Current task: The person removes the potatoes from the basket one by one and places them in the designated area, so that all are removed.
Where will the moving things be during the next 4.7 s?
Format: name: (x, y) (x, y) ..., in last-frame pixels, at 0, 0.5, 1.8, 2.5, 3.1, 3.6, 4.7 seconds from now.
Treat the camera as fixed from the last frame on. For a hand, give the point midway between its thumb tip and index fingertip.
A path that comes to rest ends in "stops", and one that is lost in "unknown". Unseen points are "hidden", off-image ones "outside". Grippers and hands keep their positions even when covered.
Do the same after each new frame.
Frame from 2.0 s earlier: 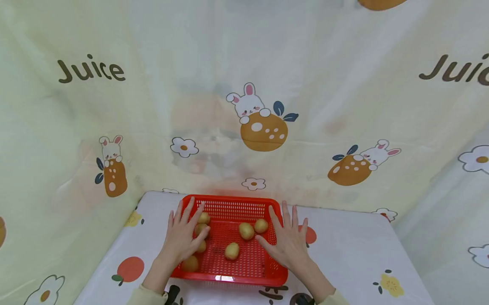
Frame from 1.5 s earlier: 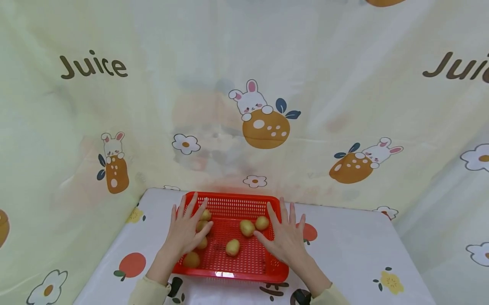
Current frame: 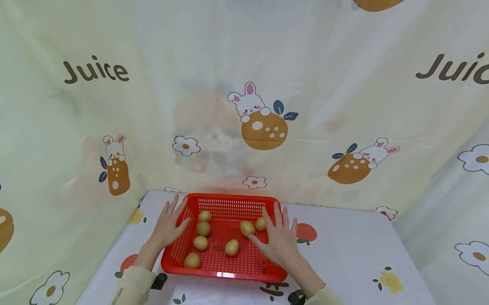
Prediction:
small yellow potato: (261, 224) (261, 224) (261, 224) (259, 224) (254, 222) (253, 223) (261, 211)

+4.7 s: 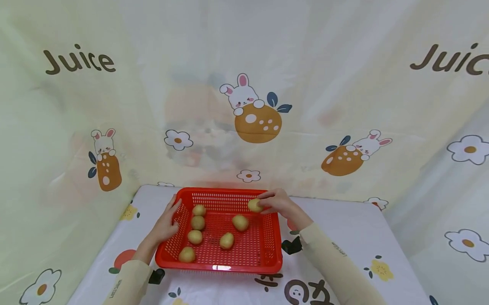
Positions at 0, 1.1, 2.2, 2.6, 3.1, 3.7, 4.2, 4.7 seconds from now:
small yellow potato: (255, 205) (291, 207) (294, 220) stops
right hand: (265, 199) (300, 203) (307, 207) (298, 193) (268, 190) (253, 198) (254, 209) (247, 214)

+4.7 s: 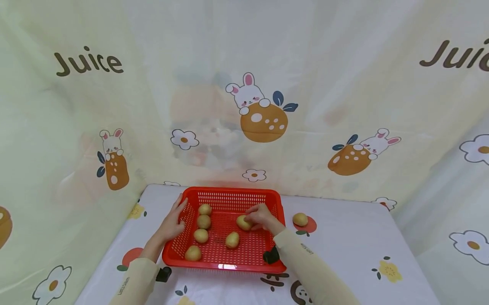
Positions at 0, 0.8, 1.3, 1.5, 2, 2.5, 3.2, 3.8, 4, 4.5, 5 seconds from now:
large oval yellow potato: (244, 222) (251, 209) (271, 198) (284, 198) (318, 205) (328, 220) stops
right hand: (253, 214) (261, 201) (281, 191) (294, 190) (327, 197) (338, 211) (337, 210) (313, 189) (296, 185) (259, 200) (251, 216)

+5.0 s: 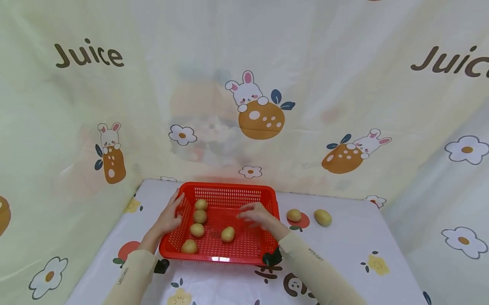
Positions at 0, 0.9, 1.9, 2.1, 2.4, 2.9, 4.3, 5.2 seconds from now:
pear-shaped yellow potato: (228, 234) (228, 234) (226, 234) (226, 234) (227, 232) (234, 228) (298, 213) (315, 236)
right hand: (247, 212) (240, 224) (234, 227) (234, 227) (235, 225) (242, 220) (305, 205) (324, 225)

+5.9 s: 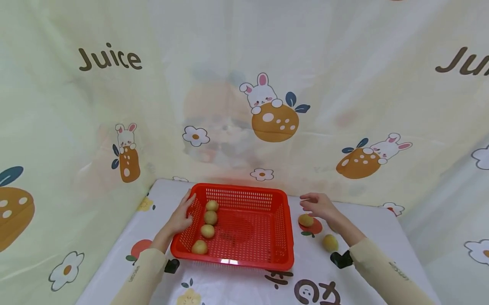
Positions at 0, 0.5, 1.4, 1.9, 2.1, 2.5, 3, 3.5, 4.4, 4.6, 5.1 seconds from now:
round yellow potato: (212, 206) (212, 206) (212, 206) (212, 206) (209, 206) (207, 206) (208, 206) (216, 204) (220, 198) (223, 196) (232, 197)
right hand: (305, 199) (269, 196) (233, 197) (223, 200) (221, 202) (219, 203) (219, 202) (228, 200) (233, 192) (236, 191) (245, 192)

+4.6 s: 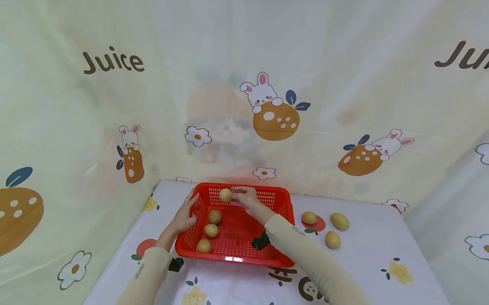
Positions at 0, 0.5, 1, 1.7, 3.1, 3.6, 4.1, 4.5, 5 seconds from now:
round yellow potato: (225, 195) (234, 196) (262, 196) (297, 217) hidden hidden hidden (298, 225) (302, 235)
right hand: (238, 190) (247, 191) (275, 191) unknown

